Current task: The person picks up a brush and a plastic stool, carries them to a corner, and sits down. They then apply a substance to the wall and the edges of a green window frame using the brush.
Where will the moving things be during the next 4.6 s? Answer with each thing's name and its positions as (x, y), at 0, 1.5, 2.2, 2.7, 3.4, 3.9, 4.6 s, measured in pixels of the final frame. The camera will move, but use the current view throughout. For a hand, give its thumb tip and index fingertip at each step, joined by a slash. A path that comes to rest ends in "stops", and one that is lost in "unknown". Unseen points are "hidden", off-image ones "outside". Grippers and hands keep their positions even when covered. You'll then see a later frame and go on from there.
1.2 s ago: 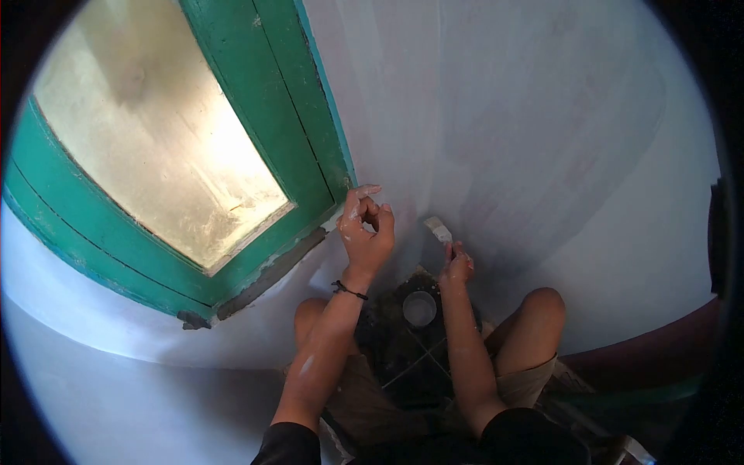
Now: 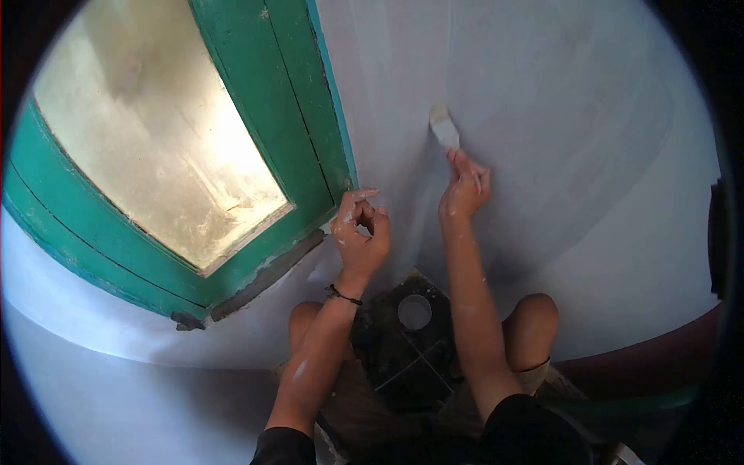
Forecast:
paintbrush with white handle: (449, 138) (434, 254) (440, 245) (426, 197) (394, 6) (411, 122) (395, 261)
left hand: (379, 207)/(375, 195) (373, 199)/(376, 197) (386, 207)/(393, 195) (371, 202)/(369, 191) (363, 203)/(359, 193) (358, 204)/(352, 194) (336, 203)/(332, 195)
right hand: (459, 151)/(468, 163) (442, 257)/(445, 261) (449, 246)/(454, 253) (438, 201)/(444, 210) (435, 21)/(441, 31) (440, 122)/(458, 141) (409, 264)/(414, 275)

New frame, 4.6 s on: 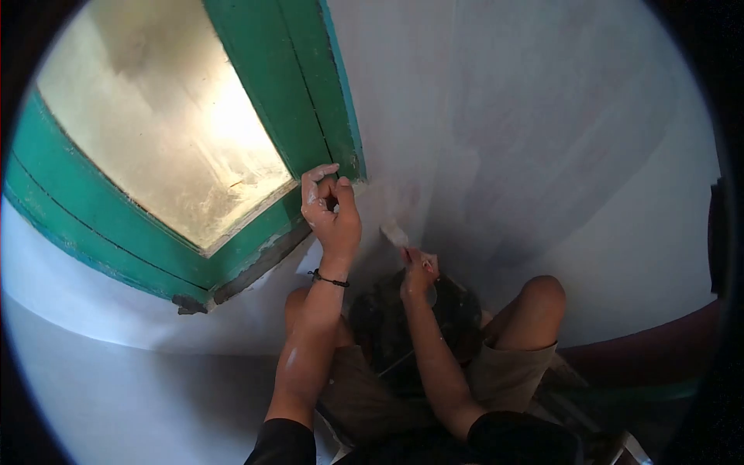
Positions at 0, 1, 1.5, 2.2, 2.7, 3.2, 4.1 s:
paintbrush with white handle: (400, 241) (407, 255) (391, 229) (394, 242) (399, 216) (395, 228) (386, 227)
right hand: (414, 244)/(419, 255) (411, 255)/(415, 263) (404, 238)/(407, 245) (409, 250)/(411, 257) (410, 234)/(413, 243) stops

